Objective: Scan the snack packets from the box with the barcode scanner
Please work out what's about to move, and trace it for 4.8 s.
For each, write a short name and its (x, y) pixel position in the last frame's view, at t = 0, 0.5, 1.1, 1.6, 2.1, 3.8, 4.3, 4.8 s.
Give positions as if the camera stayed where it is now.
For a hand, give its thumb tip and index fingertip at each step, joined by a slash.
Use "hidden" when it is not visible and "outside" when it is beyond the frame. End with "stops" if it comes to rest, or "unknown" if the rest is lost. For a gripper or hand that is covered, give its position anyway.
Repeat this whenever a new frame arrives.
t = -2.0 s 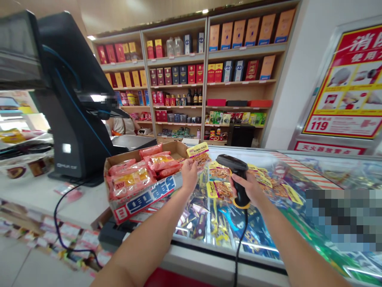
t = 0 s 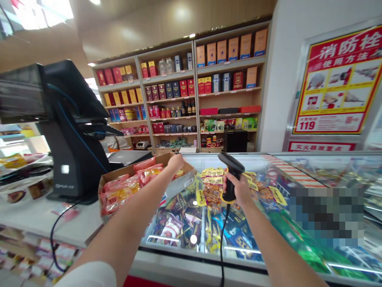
black barcode scanner: (232, 172) (226, 176) (225, 177) (221, 179) (211, 191) (234, 172) (228, 174) (227, 175)
yellow-topped snack packet: (178, 174) (180, 164) (183, 152) (187, 168) (176, 174) hidden hidden hidden
right hand: (225, 173)/(225, 175) (217, 180)/(220, 191) (216, 181)/(219, 191) (214, 183)/(217, 191) (203, 196)/(209, 204) (227, 170)/(229, 178) (219, 175)/(223, 183) (218, 175)/(221, 183)

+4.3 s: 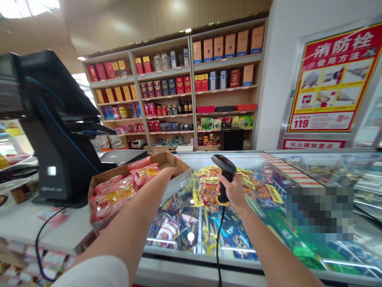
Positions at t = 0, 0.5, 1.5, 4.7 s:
black barcode scanner: (226, 173) (224, 174) (212, 185) (223, 174)
right hand: (216, 174)/(220, 183) (215, 175)/(219, 183) (205, 189)/(209, 197) (216, 177)/(217, 182)

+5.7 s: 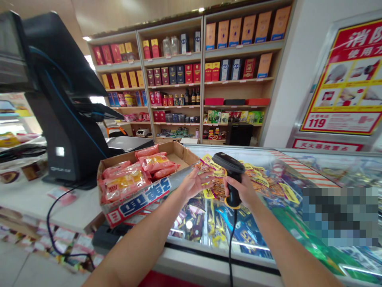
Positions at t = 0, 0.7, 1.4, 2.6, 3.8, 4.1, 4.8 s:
black barcode scanner: (232, 173) (231, 175) (227, 177) (252, 163) (238, 169) (240, 168) (237, 176)
yellow-topped snack packet: (205, 171) (193, 156) (192, 157) hidden hidden hidden hidden
left hand: (198, 164)/(208, 169) (196, 163)/(190, 165) (195, 163)/(189, 165) (199, 149)/(196, 150) (181, 161)/(178, 161) (180, 168)/(175, 167) (205, 170)/(197, 162)
right hand: (224, 178)/(226, 186) (223, 179)/(226, 186) (219, 182)/(224, 189) (243, 165)/(246, 176) (232, 176)/(235, 182) (232, 174)/(236, 182) (228, 180)/(229, 186)

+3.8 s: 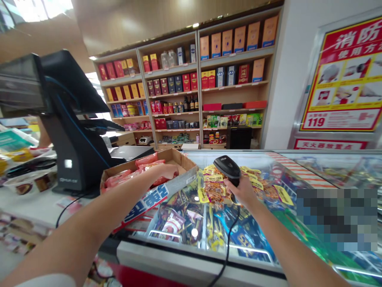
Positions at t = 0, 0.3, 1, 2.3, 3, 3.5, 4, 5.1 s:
black barcode scanner: (230, 173) (232, 173) (227, 181) (222, 187) (228, 183) (224, 188) stops
yellow-topped snack packet: hidden hidden (196, 173) (204, 186) (206, 179) (207, 180) (207, 178) (192, 166)
left hand: (179, 168)/(175, 168) (177, 175)/(172, 173) (199, 176)/(193, 168) (205, 180)/(198, 181) (209, 187)/(207, 185) (207, 185)/(206, 178) (206, 183)/(204, 177) (191, 171)/(189, 163)
right hand: (224, 180)/(228, 186) (225, 178)/(228, 186) (219, 185)/(221, 190) (215, 192)/(219, 199) (225, 180)/(221, 181) (220, 187)/(216, 184) (223, 184)/(219, 183) (218, 189)/(219, 193)

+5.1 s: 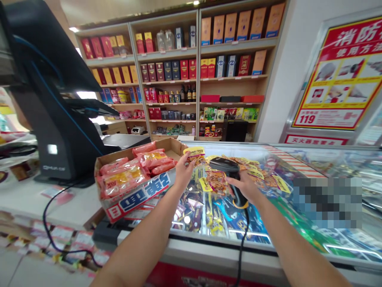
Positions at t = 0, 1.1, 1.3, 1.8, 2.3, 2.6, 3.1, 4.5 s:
black barcode scanner: (231, 174) (263, 161) (266, 161) (255, 162) (222, 162) (219, 168) (222, 168) (217, 178)
yellow-topped snack packet: (195, 155) (205, 161) (220, 153) hidden hidden hidden hidden hidden
pink snack packet: (154, 158) (154, 158) (154, 158) (154, 158) (154, 158) (161, 157) hidden (194, 156)
left hand: (194, 160)/(191, 152) (206, 163)/(204, 159) (223, 154)/(222, 151) (201, 155)/(200, 153) (152, 158)/(143, 156) (153, 160)/(155, 152) unknown
right hand: (224, 178)/(224, 181) (257, 157)/(258, 162) (260, 156)/(261, 164) (246, 160)/(248, 167) (214, 164)/(216, 170) (212, 171)/(215, 177) (215, 172)/(217, 179) (210, 179)/(211, 186)

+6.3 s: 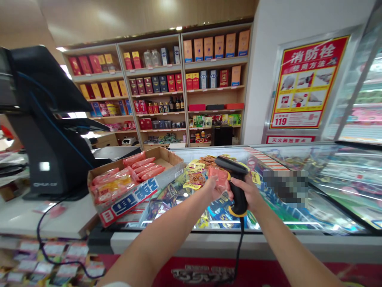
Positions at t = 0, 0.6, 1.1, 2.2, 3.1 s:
black barcode scanner: (236, 179) (202, 171) (207, 175) (204, 177) (203, 177)
pink snack packet: (116, 180) (119, 180) (125, 177) (181, 181) (180, 162)
left hand: (220, 177)/(224, 179) (113, 190)/(105, 186) (138, 164)/(131, 170) (193, 166)/(194, 177) (176, 161)/(176, 160)
right hand: (229, 178)/(228, 183) (197, 172)/(199, 176) (203, 175)/(203, 178) (199, 177)/(196, 177) (197, 182)/(201, 184)

